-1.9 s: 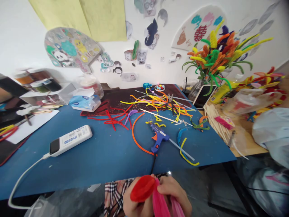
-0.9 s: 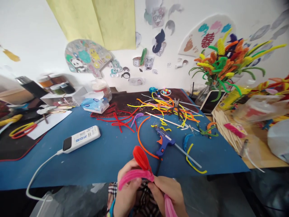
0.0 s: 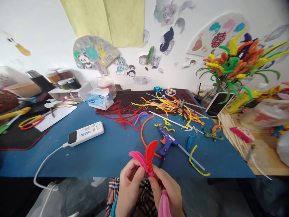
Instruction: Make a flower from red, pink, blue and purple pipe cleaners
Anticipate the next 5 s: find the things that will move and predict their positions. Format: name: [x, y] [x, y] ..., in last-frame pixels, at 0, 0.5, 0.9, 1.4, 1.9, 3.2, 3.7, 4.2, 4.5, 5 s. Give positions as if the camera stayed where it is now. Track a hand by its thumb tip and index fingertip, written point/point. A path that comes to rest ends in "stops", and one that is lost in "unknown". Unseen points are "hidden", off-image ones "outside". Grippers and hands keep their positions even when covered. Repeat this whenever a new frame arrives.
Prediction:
red and pink pipe cleaner flower on wire stem: [146, 160] [141, 166] [140, 167] [141, 168] [144, 172] [146, 174] [144, 170] [139, 169] [140, 160] [142, 157]
light pink pipe cleaner petal: [164, 205] [162, 208] [160, 210] [163, 214] outside [184, 211] [184, 214] [182, 184] [202, 133] [204, 133]
blue pipe cleaner petal: [190, 142] [190, 142] [190, 142] [190, 142] [190, 142] [190, 142] [190, 142] [190, 142] [190, 142] [190, 135]
left hand: [143, 165]/[145, 172] [133, 186]/[133, 185] [138, 177]/[140, 181] [140, 183]/[141, 181] [144, 190]/[144, 186] [154, 179]/[155, 182] [154, 177]/[157, 179] [151, 176]/[152, 176] [149, 167]/[151, 167] [152, 165]/[153, 166]
right hand: [152, 177]/[148, 167] [151, 180]/[149, 164] [149, 185]/[146, 168] [151, 187]/[145, 170] [156, 196]/[142, 177] [154, 181]/[147, 170] [180, 178]/[175, 184] [181, 179]/[170, 176] [206, 136]/[203, 131] [199, 132]/[196, 131]

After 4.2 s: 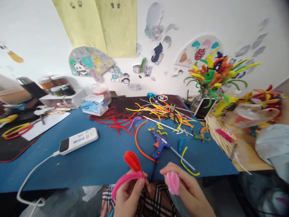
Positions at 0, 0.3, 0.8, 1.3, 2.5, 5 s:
red and pink pipe cleaner flower on wire stem: [133, 171] [134, 163] [137, 160] [141, 160] hidden [136, 184]
light pink pipe cleaner petal: [173, 182] [191, 134] [193, 135] [196, 135] stops
blue pipe cleaner petal: [181, 144] [181, 144] [181, 137] [195, 123] hidden [157, 169]
left hand: [144, 177]/[146, 178] [142, 168]/[145, 169] [145, 167]/[147, 168] [148, 165]/[150, 164] unknown
right hand: [171, 177]/[161, 176] [194, 138]/[192, 133] [189, 134]/[186, 134] [199, 126]/[199, 124] unknown

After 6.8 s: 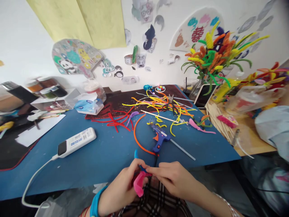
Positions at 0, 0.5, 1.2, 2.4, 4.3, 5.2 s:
red and pink pipe cleaner flower on wire stem: [140, 180] [141, 183] [142, 189] [151, 203] [137, 179] [142, 195]
blue pipe cleaner petal: [136, 156] [139, 161] [137, 169] [138, 188] [133, 167] [128, 187]
left hand: [145, 179]/[148, 170] [150, 185]/[146, 160] [136, 180]/[135, 144] [150, 204]/[152, 196] [142, 180]/[146, 179] [137, 183]/[143, 178]
right hand: [156, 175]/[145, 171] [160, 174]/[147, 171] [162, 180]/[150, 177] [164, 187]/[157, 191] [149, 172]/[151, 175] [153, 191]/[144, 192]

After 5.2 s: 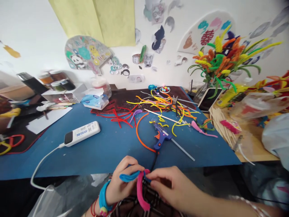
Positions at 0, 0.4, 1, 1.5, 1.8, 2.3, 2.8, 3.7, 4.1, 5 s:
red and pink pipe cleaner flower on wire stem: [141, 185] [141, 187] [141, 180] [149, 188] [143, 182] [143, 186] [129, 174] [136, 169] [138, 186] [140, 185]
blue pipe cleaner petal: [129, 177] [130, 176] [134, 166] [134, 189] [132, 173] [137, 170] [125, 161] [130, 156] [131, 177] [148, 175]
left hand: [137, 174]/[144, 170] [146, 179]/[148, 177] [146, 178]/[150, 177] [144, 177]/[148, 176] [147, 176]/[149, 175] [146, 183]/[151, 182] [136, 178]/[138, 173] [138, 167]/[141, 167] [140, 177]/[145, 169] [140, 176]/[149, 176]
right hand: [152, 182]/[144, 182] [148, 177]/[146, 182] [154, 172]/[153, 176] [157, 187]/[151, 188] [149, 177]/[149, 181] [155, 181]/[156, 183] [138, 172]/[143, 181] [142, 169]/[146, 171] [153, 179]/[147, 174] [159, 181]/[151, 174]

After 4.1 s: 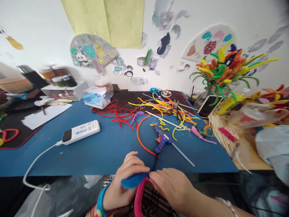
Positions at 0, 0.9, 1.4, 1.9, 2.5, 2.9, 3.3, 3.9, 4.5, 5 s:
red and pink pipe cleaner flower on wire stem: [140, 190] [143, 189] [143, 197] [145, 196] [153, 190] [150, 185] [153, 190] [154, 192] [159, 188] [157, 178]
blue pipe cleaner petal: [134, 180] [151, 179] [150, 181] [136, 176] [141, 178] [143, 164] [146, 171] [144, 181] [148, 204] [153, 186]
left hand: [142, 180]/[149, 172] [143, 179]/[152, 180] [143, 180]/[152, 179] [143, 178]/[147, 179] [137, 206]/[149, 171] [145, 164]/[148, 168] [147, 165]/[148, 173] [147, 161]/[150, 176] [161, 195]/[160, 193] [154, 185]/[158, 178]
right hand: [156, 183]/[150, 177] [163, 185]/[154, 178] [159, 186]/[153, 180] [163, 185]/[155, 177] [167, 176]/[159, 170] [159, 180]/[157, 176] [161, 184]/[160, 180] [165, 180]/[155, 175] [169, 177]/[157, 176] [211, 209]/outside

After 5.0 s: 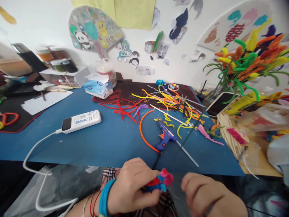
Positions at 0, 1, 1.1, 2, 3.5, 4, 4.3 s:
red and pink pipe cleaner flower on wire stem: [160, 180] [135, 140] [136, 140] [137, 140] [147, 150] stops
blue pipe cleaner petal: [156, 188] [136, 143] [137, 143] [139, 143] [148, 154] [150, 156] [150, 156]
blue hot glue gun: [167, 136] [174, 134] [176, 134] [197, 144] [182, 159] [178, 157] [178, 157]
left hand: [157, 187]/[162, 179] [135, 145]/[135, 142] [136, 145]/[136, 141] [137, 144]/[138, 140] [146, 154]/[148, 150] [148, 157]/[150, 151] [149, 156]/[150, 151]
right hand: outside [173, 138]/[171, 144] [175, 138]/[170, 140] [191, 146]/[185, 145] [168, 160]/[171, 160] [166, 157]/[173, 164] [165, 157]/[170, 159]

